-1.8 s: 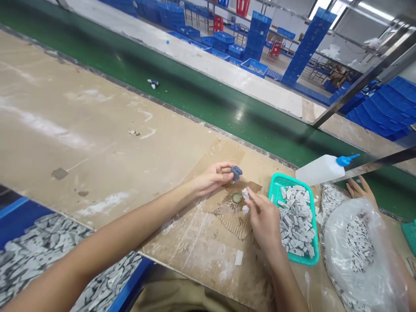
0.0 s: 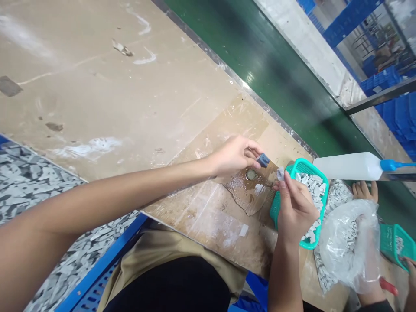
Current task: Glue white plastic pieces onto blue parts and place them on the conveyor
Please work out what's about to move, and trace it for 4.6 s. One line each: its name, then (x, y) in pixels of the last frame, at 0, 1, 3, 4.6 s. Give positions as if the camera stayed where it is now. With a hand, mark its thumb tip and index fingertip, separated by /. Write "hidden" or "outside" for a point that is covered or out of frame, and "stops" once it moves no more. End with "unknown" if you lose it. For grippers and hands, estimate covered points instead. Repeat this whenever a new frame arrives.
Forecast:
small blue plastic part: (263, 160) (264, 178) (336, 153) (336, 153)
small white plastic piece: (280, 174) (269, 175) (256, 64) hidden
left hand: (259, 168)/(266, 161) (264, 184)/(270, 179) (254, 91)/(256, 80) (241, 99)/(249, 95)
right hand: (283, 184)/(286, 173) (277, 189)/(274, 176) (285, 189)/(279, 184) unknown

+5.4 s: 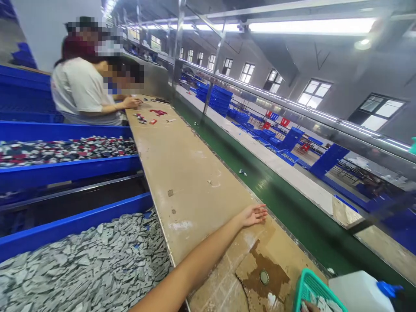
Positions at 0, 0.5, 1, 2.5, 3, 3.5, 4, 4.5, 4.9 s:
small blue plastic part: (243, 172) (243, 172) (243, 172) (279, 237) (278, 244) (270, 230) (265, 234) (263, 237) (266, 245)
small white plastic piece: hidden (313, 303) (329, 300) (322, 298) (291, 274) (281, 271) (270, 270) (268, 270) (279, 266)
left hand: (261, 208)/(265, 206) (262, 207)/(266, 205) (268, 214)/(269, 210) (276, 240)/(279, 239) (276, 249)/(275, 253) (272, 236)/(270, 238) (274, 246)/(274, 247) (274, 249)/(276, 250) (272, 264)/(273, 259)

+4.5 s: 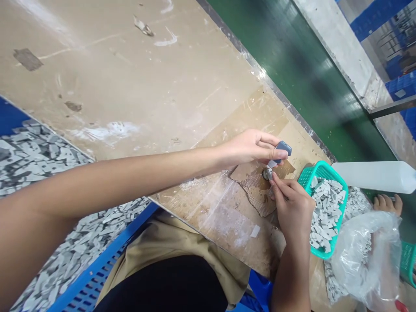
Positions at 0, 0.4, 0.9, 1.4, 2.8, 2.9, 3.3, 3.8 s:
small blue plastic part: (283, 150) (279, 161) (287, 178) (282, 177) (267, 142) (270, 136) (296, 83) (297, 74)
small white plastic piece: (270, 173) (292, 175) (291, 179) (281, 173) (273, 134) (276, 129) (296, 77) (294, 70)
left hand: (291, 157)/(290, 155) (279, 171)/(282, 165) (278, 189)/(288, 181) (279, 187)/(287, 185) (266, 146)/(275, 135) (267, 138)/(274, 131) (292, 92)/(296, 78) (286, 92)/(289, 79)
right hand: (274, 182)/(268, 176) (296, 186)/(296, 173) (296, 192)/(298, 179) (285, 192)/(285, 176) (303, 200)/(299, 184) (304, 199)/(299, 184) (320, 196)/(317, 178) (344, 198)/(333, 190)

